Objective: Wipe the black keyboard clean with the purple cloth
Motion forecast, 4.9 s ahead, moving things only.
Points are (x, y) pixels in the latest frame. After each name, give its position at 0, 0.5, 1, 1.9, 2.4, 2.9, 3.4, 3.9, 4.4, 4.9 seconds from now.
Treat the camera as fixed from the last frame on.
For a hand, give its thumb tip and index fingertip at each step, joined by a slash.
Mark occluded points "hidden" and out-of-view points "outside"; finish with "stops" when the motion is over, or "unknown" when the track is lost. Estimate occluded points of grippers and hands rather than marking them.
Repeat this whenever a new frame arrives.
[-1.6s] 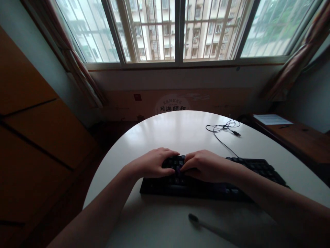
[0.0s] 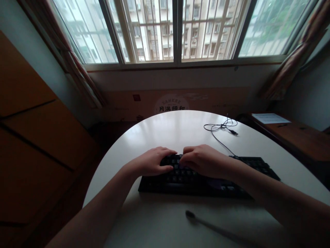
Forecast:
purple cloth: (211, 182) (211, 183) (212, 184) (220, 180) (219, 181) (229, 176) (244, 205) (240, 208) (239, 212) (240, 213)
left hand: (172, 169)/(178, 155) (173, 169)/(178, 155) (173, 169)/(178, 155) (172, 169)/(177, 155) (173, 169)/(178, 155) (173, 169)/(178, 155) (173, 167)/(178, 154) (177, 163)/(182, 155) stops
right hand: (185, 165)/(183, 169) (186, 171)/(184, 176) (186, 172)/(185, 177) (193, 174)/(190, 179) (192, 172)/(190, 178) (209, 169)/(208, 174) (204, 180)/(199, 182) (197, 174)/(195, 178) (196, 172)/(198, 177) (196, 171)/(197, 177)

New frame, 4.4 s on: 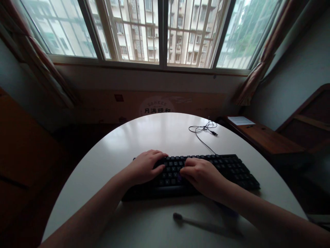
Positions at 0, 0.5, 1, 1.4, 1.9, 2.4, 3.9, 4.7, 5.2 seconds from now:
purple cloth: (223, 207) (223, 208) (225, 202) (225, 205) (225, 204) (228, 199) (227, 196) (228, 186) (230, 188)
right hand: (184, 174)/(185, 179) (183, 174)/(185, 179) (193, 169)/(190, 172) (190, 174)/(189, 178) (191, 170)/(189, 173) (196, 172)/(195, 175) (200, 174)/(197, 177) (208, 165)/(205, 167) (215, 175)/(207, 176)

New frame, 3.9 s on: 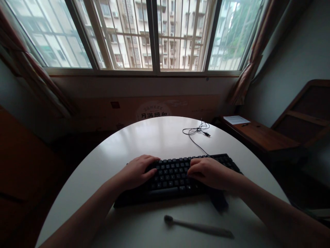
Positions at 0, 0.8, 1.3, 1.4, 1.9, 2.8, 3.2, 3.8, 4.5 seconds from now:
purple cloth: (217, 196) (216, 187) (219, 188) (219, 189) (222, 189) (225, 186) (227, 187) (227, 193) (229, 188)
left hand: (156, 170)/(161, 162) (156, 170)/(160, 161) (156, 170)/(160, 161) (156, 170)/(160, 162) (156, 170)/(160, 161) (156, 170)/(160, 161) (159, 169)/(164, 157) (176, 194)/(186, 174) (175, 194)/(186, 174)
right hand: (191, 176)/(189, 179) (198, 167)/(196, 169) (204, 176)/(198, 178) (202, 176)/(196, 178) (206, 177)/(201, 177) (211, 171)/(202, 171) (209, 164)/(203, 159) (203, 169)/(198, 166) (212, 172)/(207, 173)

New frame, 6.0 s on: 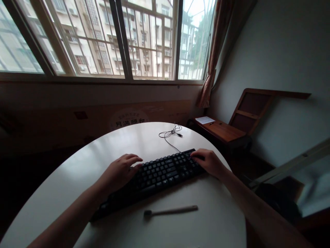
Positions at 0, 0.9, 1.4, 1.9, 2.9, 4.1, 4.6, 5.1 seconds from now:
purple cloth: (204, 170) (200, 165) (202, 163) (203, 163) (203, 154) (206, 161) (206, 162) (213, 171)
left hand: (141, 165)/(143, 164) (136, 172)/(138, 166) (134, 173)/(136, 164) (134, 173)/(136, 164) (135, 173)/(136, 164) (135, 172)/(135, 162) stops
right hand: (194, 159)/(191, 158) (196, 163)/(191, 163) (199, 160)/(194, 161) (199, 159)/(195, 161) (206, 152)/(201, 154) (201, 159)/(197, 160) (201, 160)/(197, 161) (203, 154)/(199, 154)

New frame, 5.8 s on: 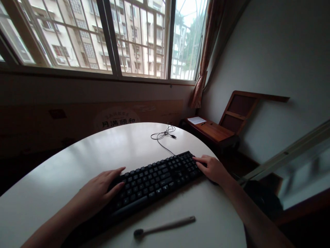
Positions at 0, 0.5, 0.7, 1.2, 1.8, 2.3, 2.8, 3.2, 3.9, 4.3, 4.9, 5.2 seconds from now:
purple cloth: (210, 179) (211, 179) (211, 180) (199, 163) (147, 203) (135, 227) (134, 223) (133, 225) (123, 223) (130, 233) (129, 233) (127, 233)
left hand: (123, 183)/(124, 169) (124, 183)/(125, 170) (123, 182)/(124, 173) (113, 178)/(111, 184) (104, 173)/(107, 185) (106, 176)/(107, 188) (108, 178)/(108, 187) (109, 178)/(108, 187) (110, 178)/(109, 186) (112, 179)/(114, 182) (112, 181)/(115, 183) (113, 181)/(115, 184)
right hand: (198, 163)/(193, 160) (201, 164)/(195, 164) (201, 164)/(196, 164) (198, 163)/(191, 159) (121, 188)/(116, 189) (90, 234)/(93, 238) (78, 238)/(84, 242) (87, 234)/(93, 238) (95, 212)/(92, 220) (105, 226)/(100, 232) (105, 221)/(94, 226) (103, 222)/(101, 221)

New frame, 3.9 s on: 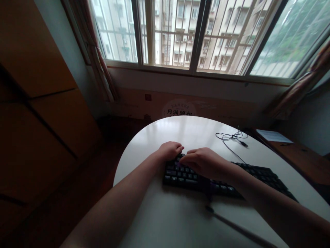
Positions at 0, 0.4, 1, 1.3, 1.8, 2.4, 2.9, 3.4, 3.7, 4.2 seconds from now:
purple cloth: (203, 184) (203, 195) (203, 194) (202, 193) (203, 195) (206, 198) stops
right hand: (185, 164)/(181, 168) (185, 177)/(181, 178) (186, 174)/(180, 172) (185, 174)/(184, 172) (189, 175)/(183, 179) (185, 179)/(180, 176) (184, 175)/(182, 179) (184, 176)/(180, 178) (185, 178)/(181, 180) (184, 176)/(180, 177)

